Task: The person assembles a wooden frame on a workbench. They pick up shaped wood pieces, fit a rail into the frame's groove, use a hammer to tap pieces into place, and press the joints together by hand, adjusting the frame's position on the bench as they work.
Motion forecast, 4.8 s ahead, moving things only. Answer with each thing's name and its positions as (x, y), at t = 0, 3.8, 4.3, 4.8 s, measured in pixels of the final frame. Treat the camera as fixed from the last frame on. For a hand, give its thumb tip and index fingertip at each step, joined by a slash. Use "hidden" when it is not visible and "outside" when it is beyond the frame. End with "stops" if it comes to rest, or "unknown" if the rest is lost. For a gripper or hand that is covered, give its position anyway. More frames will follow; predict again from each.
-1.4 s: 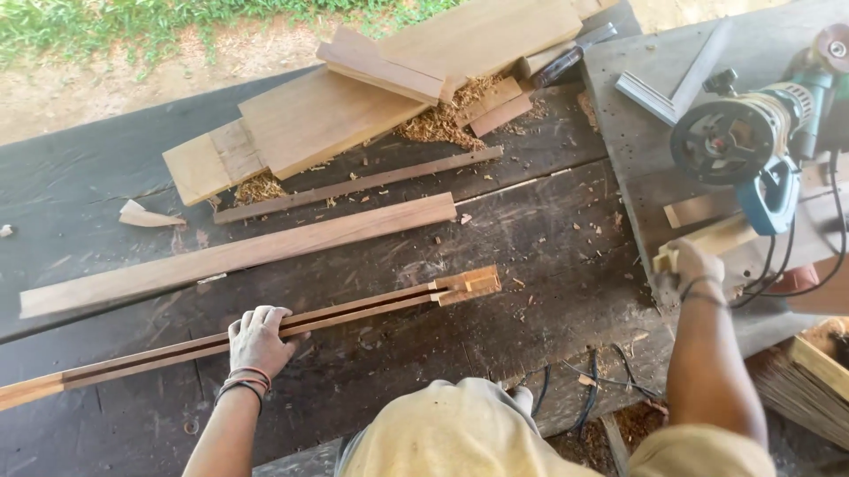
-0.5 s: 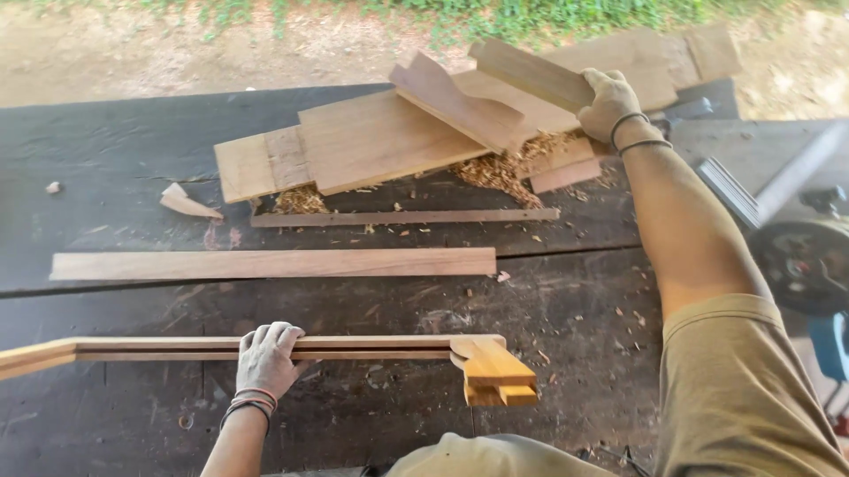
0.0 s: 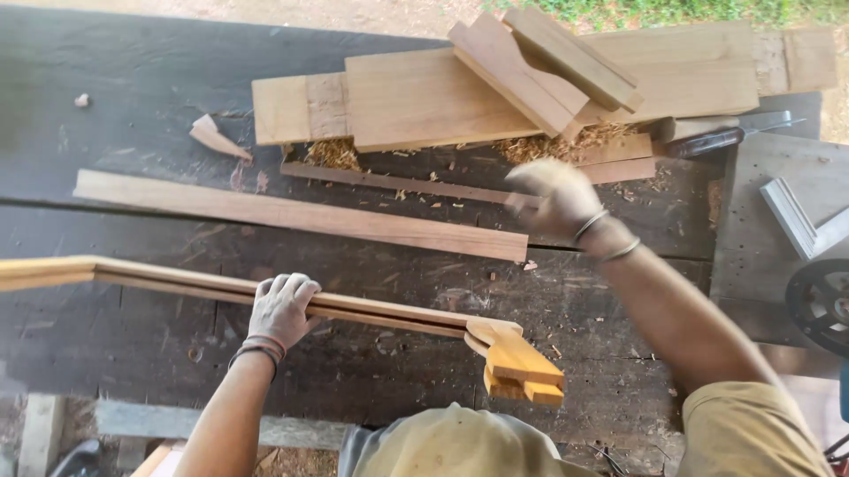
grooved wooden frame with shaped end piece: (265, 294) (239, 303) (281, 288) (275, 294)
left hand: (317, 317)/(316, 290) outside outside outside

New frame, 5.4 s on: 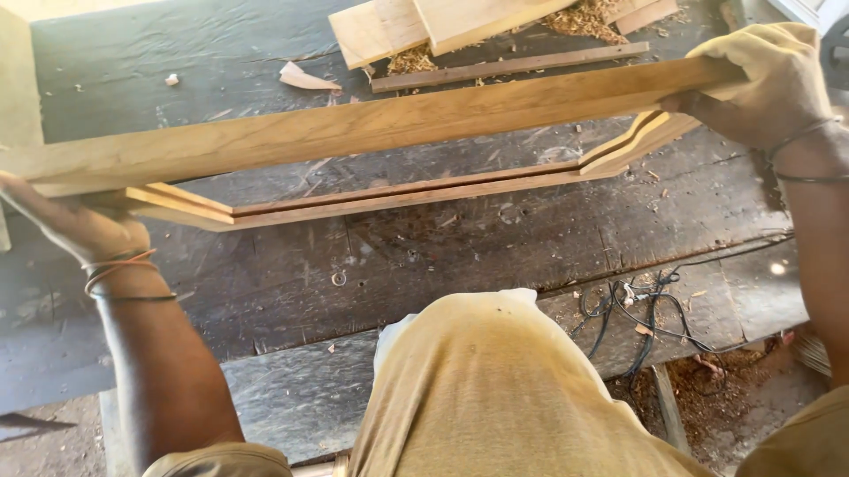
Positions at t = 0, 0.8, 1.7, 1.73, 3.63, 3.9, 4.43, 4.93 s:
grooved wooden frame with shaped end piece: (409, 193) (397, 189) (410, 189) (410, 189) (416, 201) (425, 198) (425, 194) (426, 187)
long straight wooden rail: (378, 123) (376, 119) (408, 117) (408, 117) (426, 126) (432, 126) (430, 121) (422, 110)
left hand: (4, 191)/(15, 134) (22, 191)/(40, 137) (51, 187)/(73, 154) (50, 187)/(71, 152) outside/(18, 150) (15, 193)/(29, 155) (29, 191)/(43, 158) (391, 141)/(356, 96)
right hand: (665, 105)/(704, 69) (671, 105)/(702, 68) (728, 89)/(746, 54) (727, 90)/(747, 55) unknown

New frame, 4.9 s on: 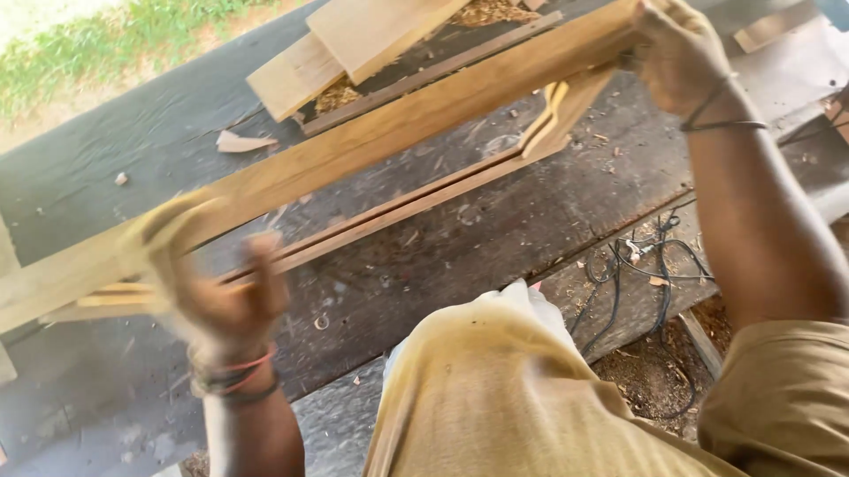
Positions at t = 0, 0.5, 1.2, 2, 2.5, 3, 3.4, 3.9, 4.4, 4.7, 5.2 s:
grooved wooden frame with shaped end piece: (365, 225) (463, 191) (475, 199) (482, 196) (423, 180) (384, 198) (372, 220) (315, 243) (294, 244) (295, 248) (268, 237)
long straight wooden rail: (332, 156) (378, 143) (433, 77) (404, 111) (372, 135) (341, 149) (365, 144) (312, 151) (262, 178) (314, 172) (280, 173)
left hand: (255, 238)/(203, 212) (536, 93)/(563, 6) (518, 90)/(524, 6) (534, 93)/(526, 28) (537, 101)/(533, 47) (507, 108)/(461, 83) (347, 177)/(280, 140) (365, 162)/(320, 139) (334, 165)/(299, 146) (336, 155)/(314, 142) (346, 159)/(291, 123)
right hand: (641, 5)/(633, 8) (608, 59)/(590, 44) (513, 135)/(547, 57) (616, 23)/outside outside outside outside outside/(35, 173) outside/(21, 165) (51, 235)/(43, 161) outside

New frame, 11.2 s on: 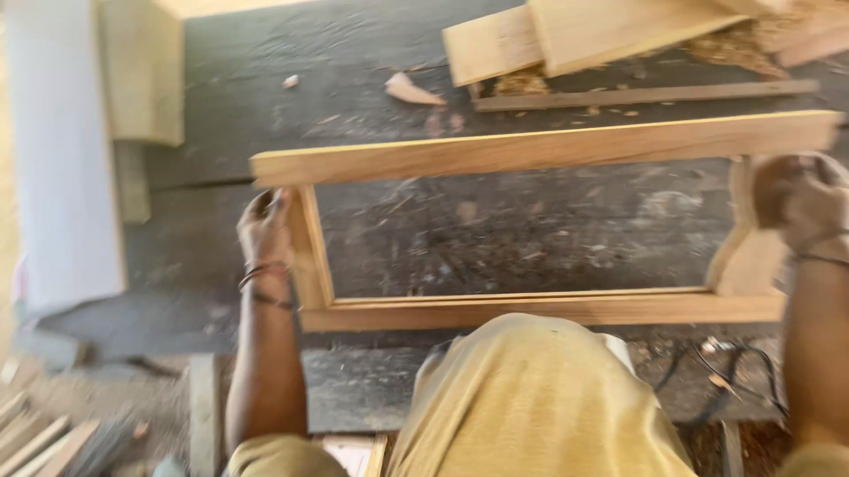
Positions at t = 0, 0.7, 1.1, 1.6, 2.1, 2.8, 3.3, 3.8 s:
grooved wooden frame with shaped end piece: (531, 307) (497, 313) (498, 284) (495, 221) (464, 215) (469, 215) (509, 234) (505, 220)
long straight wooden rail: (544, 148) (482, 168) (483, 152) (498, 152) (466, 175) (465, 113) (487, 90) (540, 74)
left hand: (283, 193)/(276, 190) (271, 196)/(271, 197) (230, 185)/(232, 184) (185, 178)/(204, 152) (184, 192)/(198, 166) (176, 137)/(201, 111) (246, 87)/(264, 83) (205, 86)/(246, 80)
right hand: (798, 167)/(791, 167) (751, 193)/(765, 176) (778, 188)/(787, 170) (796, 176)/(818, 146) outside outside (753, 155)/(754, 153) (732, 145)/(733, 143)

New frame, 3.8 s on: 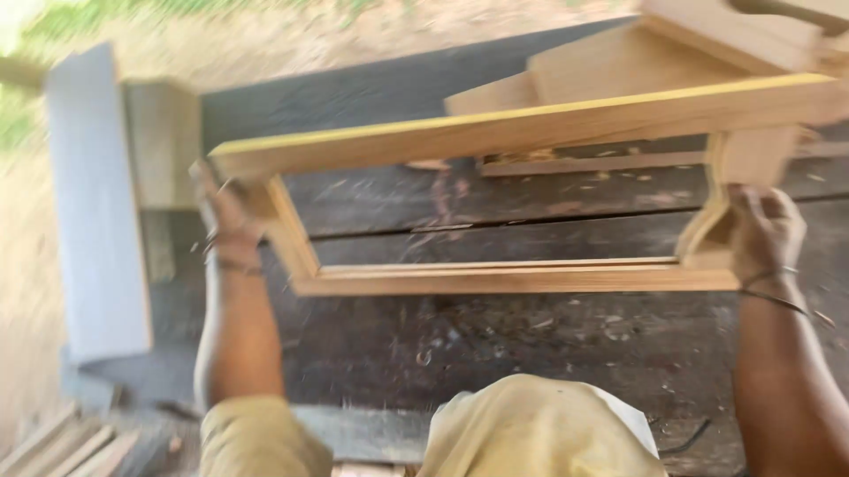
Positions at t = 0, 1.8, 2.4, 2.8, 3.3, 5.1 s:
grooved wooden frame with shaped end piece: (497, 277) (494, 284) (487, 298) (491, 302) (480, 303) hidden
long straight wooden rail: (524, 129) (535, 435) (519, 469) (519, 461) (510, 464) hidden
left hand: (199, 163)/(239, 149) (217, 466)/(239, 399) outside/(306, 445) (309, 475)/(329, 438) outside/(321, 445) unknown

